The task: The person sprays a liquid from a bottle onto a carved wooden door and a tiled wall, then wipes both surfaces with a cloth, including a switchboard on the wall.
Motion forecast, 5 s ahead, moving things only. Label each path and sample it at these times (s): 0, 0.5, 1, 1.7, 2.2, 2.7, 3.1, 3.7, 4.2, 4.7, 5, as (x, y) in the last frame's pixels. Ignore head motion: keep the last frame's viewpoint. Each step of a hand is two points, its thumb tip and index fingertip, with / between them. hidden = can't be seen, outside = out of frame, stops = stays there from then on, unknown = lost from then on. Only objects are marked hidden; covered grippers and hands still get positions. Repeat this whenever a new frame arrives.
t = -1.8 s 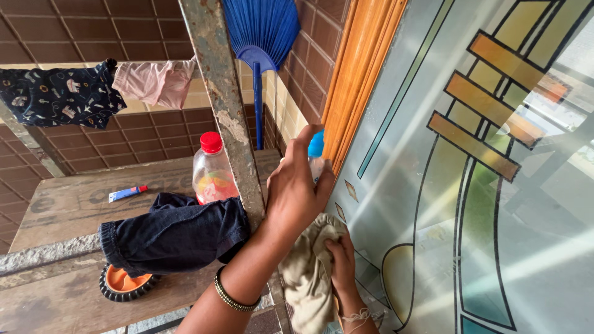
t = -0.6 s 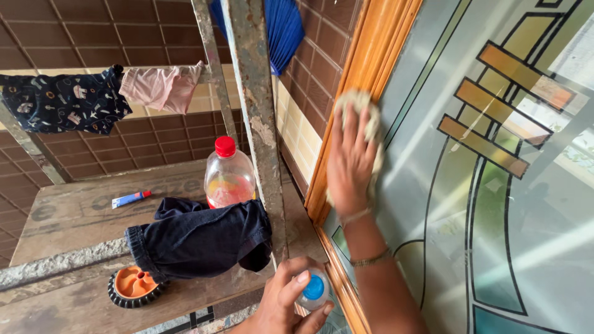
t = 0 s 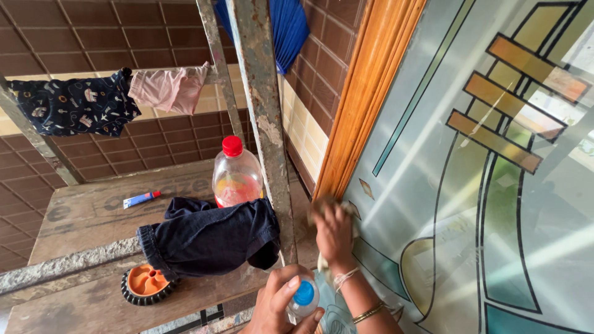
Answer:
small clear spray bottle with blue nozzle: (303, 297) (309, 291) (299, 300) (297, 301) (279, 307) (298, 301) (282, 304) (280, 304) (275, 295) (261, 300) (258, 303)
beige cleaning cloth: (332, 227) (355, 155) (321, 241) (364, 88) (327, 207) (340, 183) (351, 161) (347, 83) (353, 130) (333, 201) (333, 196)
left hand: (324, 308)/(296, 278) (328, 304)/(300, 272) (320, 312)/(290, 282) (320, 314)/(286, 282) (305, 317)/(267, 289) (317, 317)/(285, 281) (308, 317)/(269, 287) (304, 313)/(267, 285) (299, 307)/(262, 276) (286, 309)/(246, 281) (284, 311)/(242, 284)
right hand: (325, 218)/(314, 201) (349, 154)/(351, 122) (323, 232)/(321, 210) (356, 79)/(345, 33) (313, 200)/(311, 182) unknown

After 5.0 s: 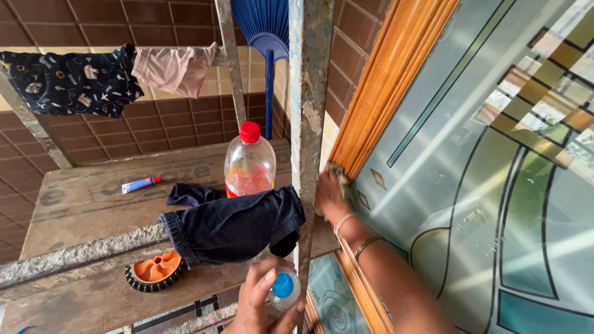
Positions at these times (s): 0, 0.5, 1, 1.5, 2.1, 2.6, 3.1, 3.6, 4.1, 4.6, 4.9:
small clear spray bottle with blue nozzle: (283, 289) (296, 290) (298, 292) (309, 294) (290, 292) (286, 294) (301, 295) (295, 295) (314, 305) (319, 319) (344, 294)
beige cleaning cloth: (338, 185) (392, 46) (368, 131) (364, 92) (357, 158) (353, 175) (355, 143) (335, 196) (329, 199) (330, 227) (411, 264)
left hand: (305, 297)/(271, 270) (317, 301)/(286, 271) (319, 302)/(287, 273) (329, 306)/(300, 274) (312, 302)/(280, 275) (309, 303)/(277, 273) (320, 305)/(292, 275) (316, 302)/(288, 274) (333, 312)/(306, 285) (335, 326)/(317, 286) (361, 307)/(351, 260)
right hand: (326, 194)/(325, 181) (407, 33)/outside (345, 131)/(343, 121) (371, 87)/(367, 66) (336, 164)/(338, 148) (331, 183)/(334, 167) (324, 147)/(327, 129) (312, 199)/(318, 186) (312, 201)/(313, 196) (339, 198)/(339, 191) (451, 260)/(472, 249)

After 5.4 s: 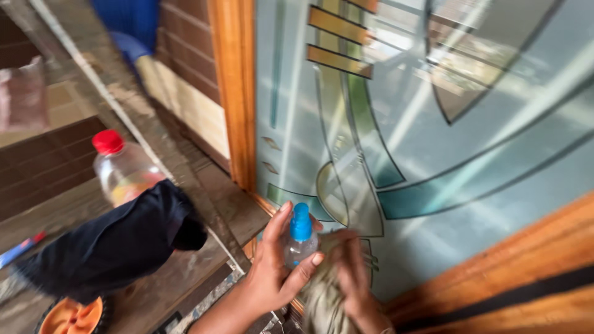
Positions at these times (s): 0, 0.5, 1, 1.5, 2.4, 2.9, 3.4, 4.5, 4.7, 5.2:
small clear spray bottle with blue nozzle: (300, 239) (375, 280) outside outside outside outside outside outside outside outside
beige cleaning cloth: (327, 292) outside outside outside outside outside outside outside outside outside
left hand: (320, 256)/(290, 204) (387, 303)/(401, 249) outside outside outside outside outside outside outside outside
right hand: (344, 253)/(343, 231) outside/(379, 305) outside outside outside outside outside outside outside outside

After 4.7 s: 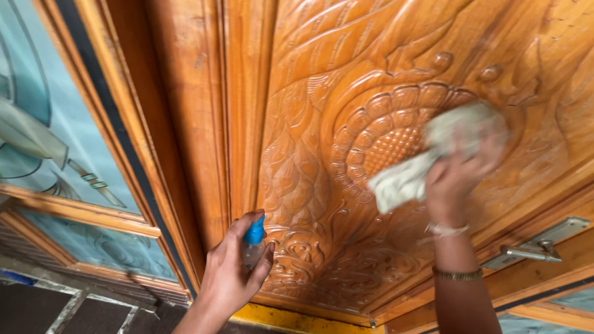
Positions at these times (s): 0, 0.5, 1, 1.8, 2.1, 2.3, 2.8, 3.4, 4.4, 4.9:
small clear spray bottle with blue nozzle: (253, 242) (303, 228) (343, 193) (293, 210) (291, 218) (298, 223) (304, 231) (300, 235) (404, 139) (429, 81)
beige cleaning cloth: (438, 150) (370, 213) (453, 273) (363, 204) (439, 165) (424, 152) (370, 202) (381, 203) (524, 236) (547, 223)
left hand: (270, 249)/(253, 213) (315, 231)/(306, 199) (352, 190)/(352, 163) (309, 213)/(294, 184) (308, 223)/(293, 195) (314, 225)/(302, 196) (320, 235)/(308, 205) (316, 240)/(303, 210) (399, 154)/(416, 108) (407, 91)/(442, 41)
right hand: (436, 154)/(442, 131) (378, 212)/(375, 194) (463, 274)/(467, 251) (357, 214)/(349, 199) (430, 164)/(450, 140) (415, 149)/(432, 122) (364, 202)/(361, 188) (374, 201)/(373, 185) (543, 214)/(562, 214) (565, 206)/(584, 204)

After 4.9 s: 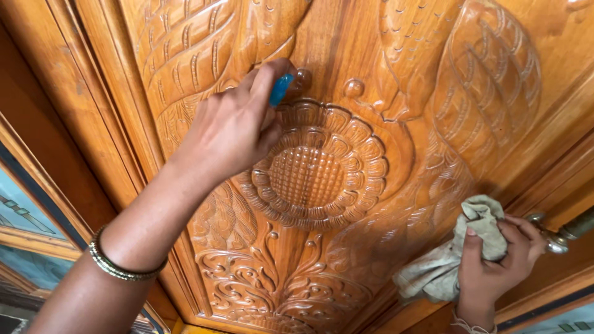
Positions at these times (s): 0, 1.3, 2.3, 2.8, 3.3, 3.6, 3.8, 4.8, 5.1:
small clear spray bottle with blue nozzle: (278, 97) (234, 140) (174, 220) (171, 225) (156, 220) (211, 144) (194, 129) (175, 180) (189, 187)
beige cleaning cloth: (457, 250) (382, 183) (290, 146) (325, 150) (274, 192) (355, 235) (380, 218) (300, 157) (362, 203)
left hand: (260, 109)/(276, 56) (245, 160)/(244, 107) (188, 233)/(175, 188) (183, 240)/(174, 195) (176, 230)/(161, 184) (216, 160)/(207, 113) (206, 144)/(189, 97) (193, 189)/(174, 147) (205, 198)/(190, 154)
right hand: (473, 232)/(492, 229) (391, 179)/(392, 158) (269, 129)/(251, 112) (313, 128)/(303, 108) (262, 189)/(252, 179) (371, 219)/(365, 200) (389, 210)/(384, 189) (313, 140)/(306, 119) (383, 183)/(393, 155)

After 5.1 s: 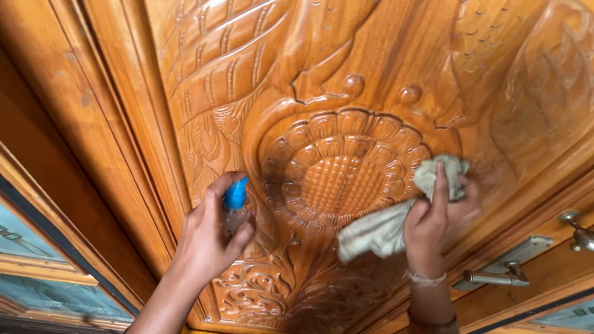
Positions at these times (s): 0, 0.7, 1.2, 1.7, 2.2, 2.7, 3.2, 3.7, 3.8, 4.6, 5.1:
small clear spray bottle with blue nozzle: (234, 206) (240, 224) (275, 247) (293, 283) outside outside outside outside outside outside outside
beige cleaning cloth: (407, 209) (322, 191) (401, 238) (418, 223) (437, 197) (467, 239) (465, 244) outside outside outside outside
left hand: (250, 216)/(234, 170) (260, 234)/(239, 194) (288, 259)/(275, 216) (308, 290)/(289, 251) outside/(271, 304) outside outside outside outside outside outside
right hand: (428, 187)/(442, 159) (314, 168)/(299, 152) (405, 227)/(407, 208) (427, 213)/(430, 185) (433, 188)/(452, 152) (466, 220)/(471, 194) (450, 239)/(455, 209) outside outside outside outside

